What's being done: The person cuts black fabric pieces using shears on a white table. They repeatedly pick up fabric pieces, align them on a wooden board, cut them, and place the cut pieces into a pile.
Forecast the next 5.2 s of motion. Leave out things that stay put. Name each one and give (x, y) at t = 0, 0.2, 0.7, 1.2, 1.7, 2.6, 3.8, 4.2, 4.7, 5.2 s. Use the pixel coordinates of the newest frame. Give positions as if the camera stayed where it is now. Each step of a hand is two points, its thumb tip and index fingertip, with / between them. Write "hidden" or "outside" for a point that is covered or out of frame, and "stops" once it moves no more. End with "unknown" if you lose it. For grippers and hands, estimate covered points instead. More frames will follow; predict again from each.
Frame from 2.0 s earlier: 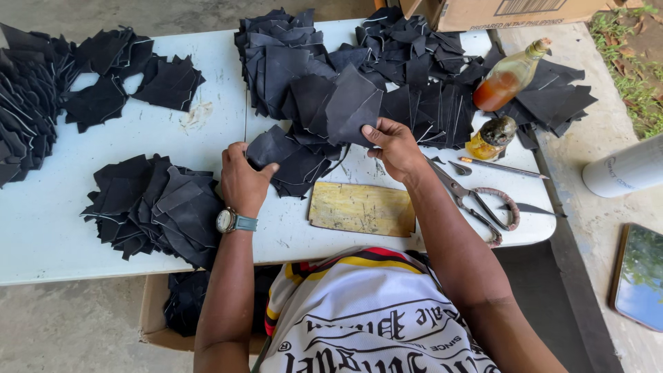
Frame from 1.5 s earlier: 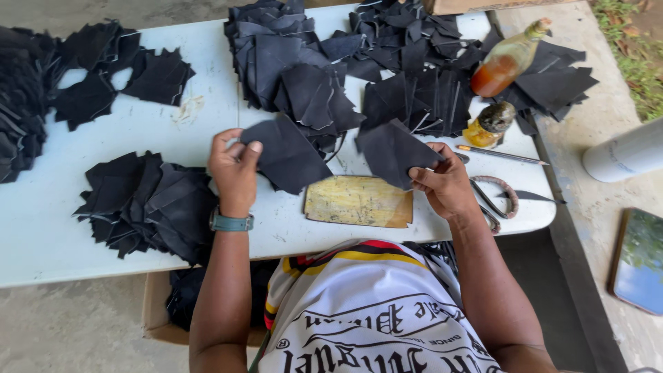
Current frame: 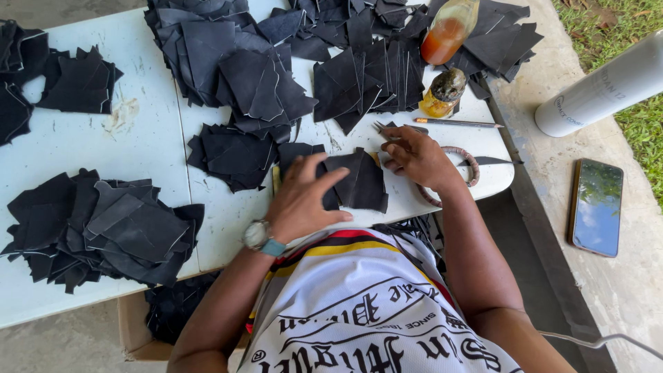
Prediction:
black fabric piece, curved edge: (300, 166) (300, 166) (300, 166) (311, 174) (319, 185) (312, 177) (312, 177) (312, 177) (319, 183) (327, 203)
left hand: (345, 220)/(341, 173) (357, 213)/(356, 172) (362, 207)/(366, 171) (301, 159)/(292, 132) (308, 167)/(297, 150) (241, 110)/(238, 100) (191, 143)/(207, 134) (185, 145)/(200, 137) (319, 175)/(317, 141) (328, 174)/(330, 161)
right hand: (389, 148)/(384, 134) (392, 149)/(386, 137) (393, 150)/(395, 135) (363, 194)/(356, 160) (354, 193)/(352, 165) (354, 193)/(346, 162) (418, 127)/(406, 111) (421, 128)/(408, 113) (351, 177)/(348, 148) (364, 167)/(363, 164)

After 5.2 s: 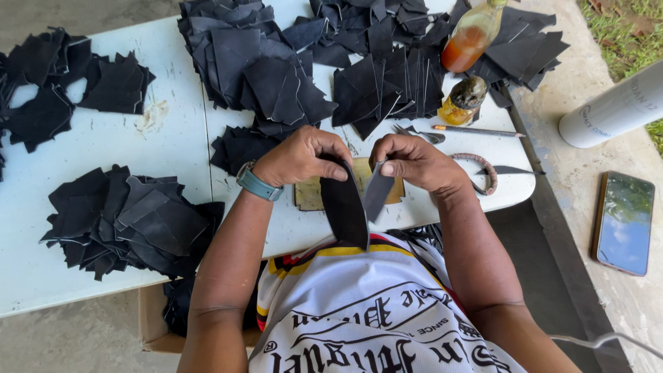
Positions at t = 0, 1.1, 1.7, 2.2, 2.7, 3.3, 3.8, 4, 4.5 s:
black fabric piece, angular: (378, 191) (357, 150) (346, 72) (354, 82) stops
black fabric piece, curved edge: (344, 203) (359, 167) (348, 79) (356, 87) hidden hidden hidden hidden hidden
black fabric piece, angular: (275, 88) (275, 88) (275, 88) (275, 88) (275, 88) (282, 87) (277, 79) (277, 76) (337, 136)
left hand: (346, 175)/(348, 163) (362, 169)/(349, 148) (355, 90)/(335, 73) (359, 95)/(350, 84) (272, 96)/(250, 79) (280, 93)/(251, 75) (268, 81)/(260, 71) (265, 84)/(260, 78) (295, 119)/(296, 104)
right hand: (381, 170)/(380, 167) (370, 153)/(368, 130) (378, 132)/(378, 111) (370, 132)/(370, 94) (332, 161)/(320, 133) (360, 125)/(346, 109) (337, 155)/(325, 129) (343, 152)/(331, 128) (350, 141)/(352, 114)

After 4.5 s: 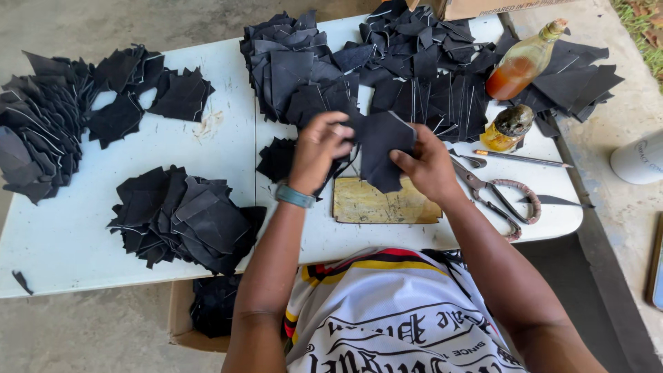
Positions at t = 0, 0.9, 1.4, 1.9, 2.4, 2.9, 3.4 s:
black fabric piece, angular: (382, 148) (428, 165) (429, 161) (426, 163) (430, 169) (423, 184) (419, 188)
black fabric piece, curved edge: (285, 162) (285, 162) (304, 164) (278, 155) (365, 193) (372, 200) (372, 200)
left hand: (343, 131)/(345, 117) (288, 126)/(284, 114) (309, 164)/(283, 162) (254, 149)/(245, 147) (360, 169)/(361, 160) (403, 166)/(400, 145) (402, 172)/(398, 158)
right hand: (394, 154)/(398, 129) (439, 172)/(446, 146) (442, 170)/(449, 142) (439, 170)/(446, 144) (453, 167)/(451, 149) (442, 179)/(437, 159) (450, 177)/(450, 151)

